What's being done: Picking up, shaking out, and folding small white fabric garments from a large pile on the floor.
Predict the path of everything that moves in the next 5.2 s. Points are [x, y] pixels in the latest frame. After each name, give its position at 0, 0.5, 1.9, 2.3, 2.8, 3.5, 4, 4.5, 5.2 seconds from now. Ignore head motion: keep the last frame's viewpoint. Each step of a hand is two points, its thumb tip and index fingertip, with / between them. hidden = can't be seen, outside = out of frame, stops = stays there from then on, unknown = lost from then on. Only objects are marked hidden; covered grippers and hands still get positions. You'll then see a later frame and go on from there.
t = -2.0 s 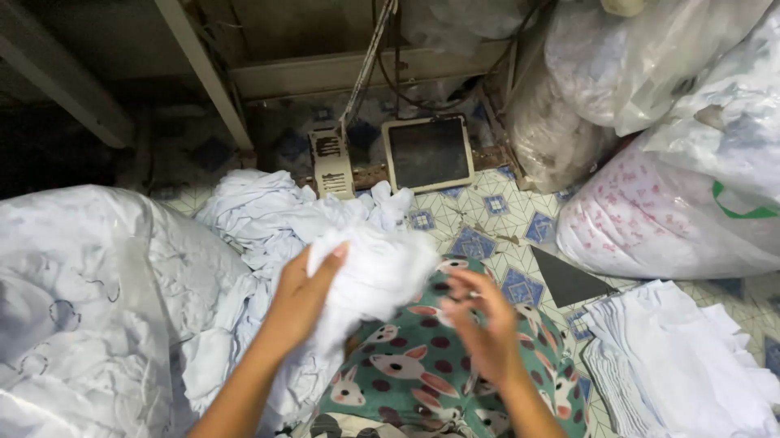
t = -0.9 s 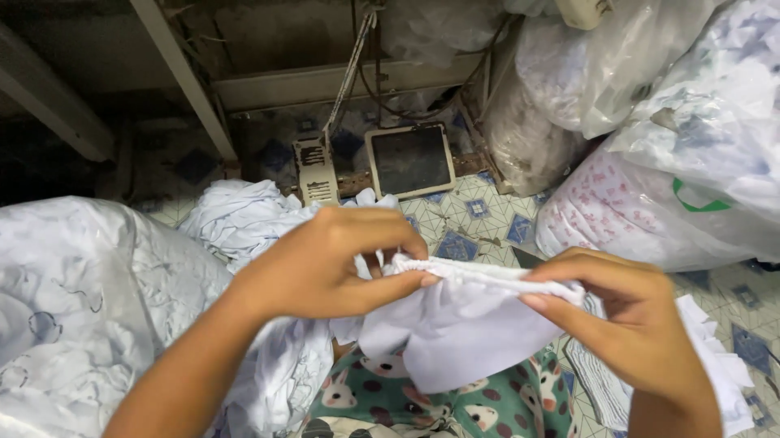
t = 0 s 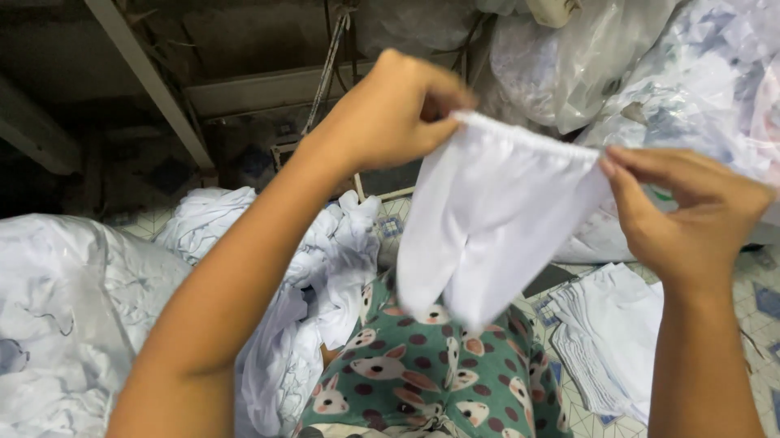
small white baby pants: [494, 213] [410, 293] hidden [442, 268] [442, 268] hidden hidden hidden hidden
small white baby pants: hidden hidden [430, 300] [542, 339] [490, 194] [408, 300] [418, 286] stops
small white baby pants: hidden hidden hidden hidden hidden hidden hidden [371, 322] [434, 365]
left hand: [448, 126]/[466, 111] [362, 347]/[374, 335] [382, 242]/[361, 220] [404, 315]/[392, 312] [443, 116]/[445, 106] [357, 334]/[359, 327] [248, 346]/[240, 343] [354, 333]/[363, 315] [380, 286]/[397, 278]
right hand: [610, 162]/[623, 143] [451, 362]/[444, 357] [546, 287]/[555, 254] [651, 409]/[677, 405] [609, 161]/[612, 142] [453, 358]/[450, 339] [460, 348]/[460, 325] [402, 338]/[409, 270] outside/[417, 426]

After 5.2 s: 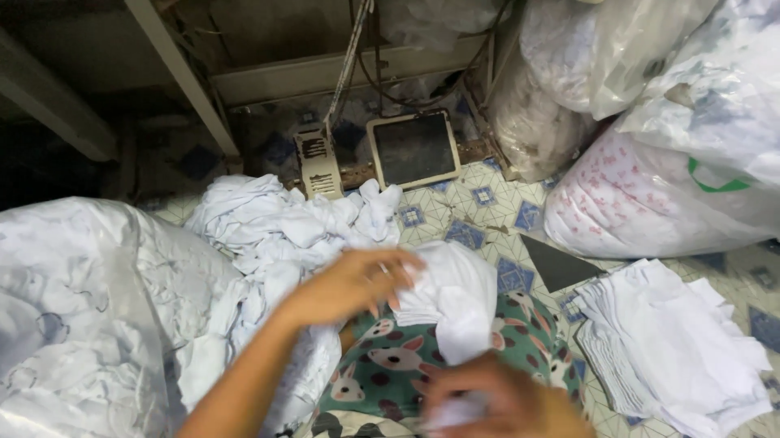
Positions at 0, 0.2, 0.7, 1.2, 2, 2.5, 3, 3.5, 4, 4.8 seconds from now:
small white baby pants: [461, 359] [458, 363] [468, 345] [563, 353] [557, 133] [445, 270] [434, 274] [451, 275] stops
small white baby pants: hidden hidden hidden hidden hidden hidden hidden [299, 252] [415, 341] [447, 359]
left hand: [405, 278]/[423, 270] [440, 326]/[439, 294] [451, 287]/[457, 290] [496, 339]/[488, 330] [468, 72]/[473, 57] [393, 321]/[400, 309] [383, 326]/[391, 300] [274, 269]/[288, 256] outside/[367, 396] [428, 320]/[437, 318]
right hand: outside/[442, 419] [416, 435]/[384, 402] [491, 344]/[495, 328] [608, 417]/[653, 410] [678, 107]/[712, 99] [486, 339]/[483, 329] [489, 357]/[483, 336] [479, 321]/[472, 306] [448, 320]/[429, 280] [465, 357]/[466, 281]

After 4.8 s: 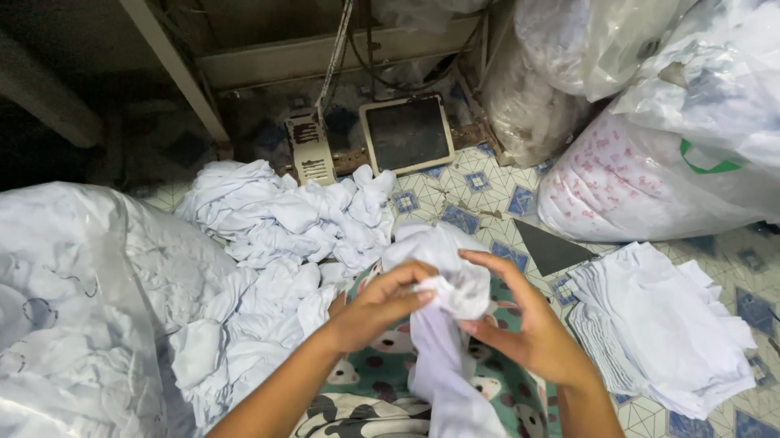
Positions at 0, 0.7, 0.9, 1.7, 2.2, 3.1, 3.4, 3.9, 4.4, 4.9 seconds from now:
small white baby pants: [444, 335] [479, 309] [519, 339] [461, 190] [438, 264] stops
small white baby pants: hidden hidden hidden hidden hidden [371, 251] [470, 288] [469, 286] [521, 251] [482, 161]
left hand: [425, 297]/[434, 295] [395, 289]/[362, 283] [412, 278]/[386, 267] [414, 226]/[416, 223] [386, 301]/[392, 278] [364, 243]/[347, 228] [412, 242]/[414, 205] [522, 263]/[506, 267] [403, 153]/[384, 154] [411, 171]/[428, 139]
right hand: [462, 332]/[463, 259] [641, 330]/[643, 322] [767, 387]/[760, 363] [517, 264]/[509, 256] [477, 322]/[474, 307] [396, 295]/[410, 203] [602, 301]/[594, 280] [524, 280]/[520, 270] [718, 279]/[728, 273] [568, 201]/[570, 177]

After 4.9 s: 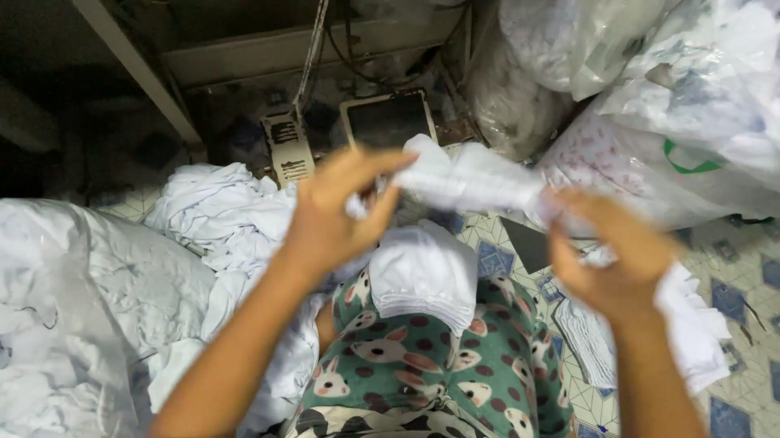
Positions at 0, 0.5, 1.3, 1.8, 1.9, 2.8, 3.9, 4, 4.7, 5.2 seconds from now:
small white baby pants: [469, 180] [423, 269] [423, 269] [423, 269] hidden hidden hidden hidden hidden hidden
small white baby pants: hidden hidden [247, 326] [282, 288] [352, 334] outside [408, 273] stops
small white baby pants: hidden hidden hidden hidden hidden hidden hidden hidden [288, 356] [341, 387]
left hand: [393, 188]/[410, 155] [329, 292]/[302, 262] [259, 247]/[277, 274] [39, 171]/[70, 210] [258, 224]/[264, 199] [327, 252]/[283, 257] [346, 305]/[355, 274] [306, 289]/[283, 261] [257, 367]/[250, 344] outside
right hand: [559, 216]/[562, 193] [480, 320]/[485, 301] [328, 345]/[331, 260] [502, 237]/[500, 205] [499, 243]/[495, 200] [722, 394]/[723, 327] [479, 326]/[476, 296] [496, 322]/[496, 295] [358, 370]/[356, 289] [481, 305]/[485, 274]

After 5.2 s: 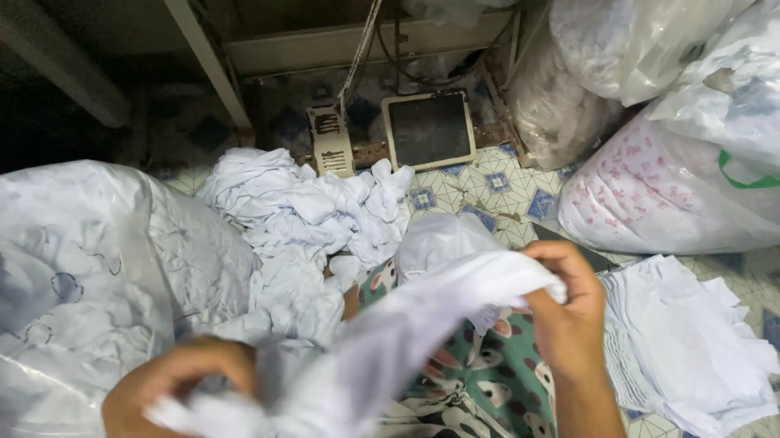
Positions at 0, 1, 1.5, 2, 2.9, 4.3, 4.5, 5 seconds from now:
small white baby pants: [384, 341] [535, 305] [557, 291] [584, 339] [455, 243] [476, 228] stops
left hand: outside/[246, 406] [485, 295]/[503, 259] [408, 277]/[443, 261] [420, 253]/[411, 234] [404, 282]/[410, 271] [345, 313]/[363, 310] [400, 280]/[380, 270] [421, 276]/[424, 240]
right hand: [518, 286]/[525, 255] [586, 304]/[597, 251] [714, 352]/[685, 326] outside [503, 304]/[493, 289] [508, 349]/[538, 334] [499, 329]/[511, 260] [595, 328]/[616, 331]

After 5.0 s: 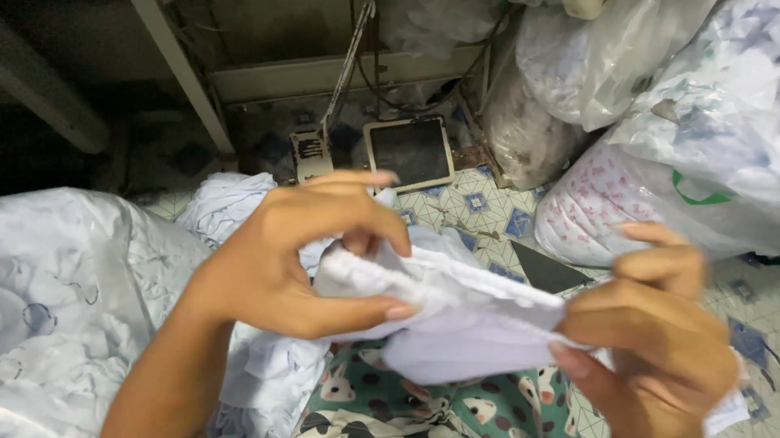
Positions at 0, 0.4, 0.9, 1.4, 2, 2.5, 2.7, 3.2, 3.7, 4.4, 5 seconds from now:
small white baby pants: hidden [480, 283] [477, 169] [446, 250] [441, 265] stops
small white baby pants: hidden hidden hidden hidden [320, 306] [381, 350] [394, 339] [435, 340] [508, 374] [502, 249] [452, 210]
left hand: [386, 300]/[387, 267] [411, 194]/[385, 178] [419, 191]/[422, 176] [389, 276]/[397, 265] [319, 322]/[307, 302] [355, 324]/[409, 285] [341, 304]/[377, 306] [368, 285]/[370, 299] [435, 394]/[427, 384] [416, 146]/[406, 135] [402, 226]/[408, 222]
right hand: [545, 341]/[562, 343] [674, 257]/[681, 250] [541, 220]/[536, 210] [493, 290]/[485, 276] [496, 332]/[486, 314] [406, 352]/[408, 289] [459, 350]/[431, 303] [500, 356]/[476, 318] [602, 400]/[610, 410] [694, 252]/[703, 236] [509, 267]/[500, 259]

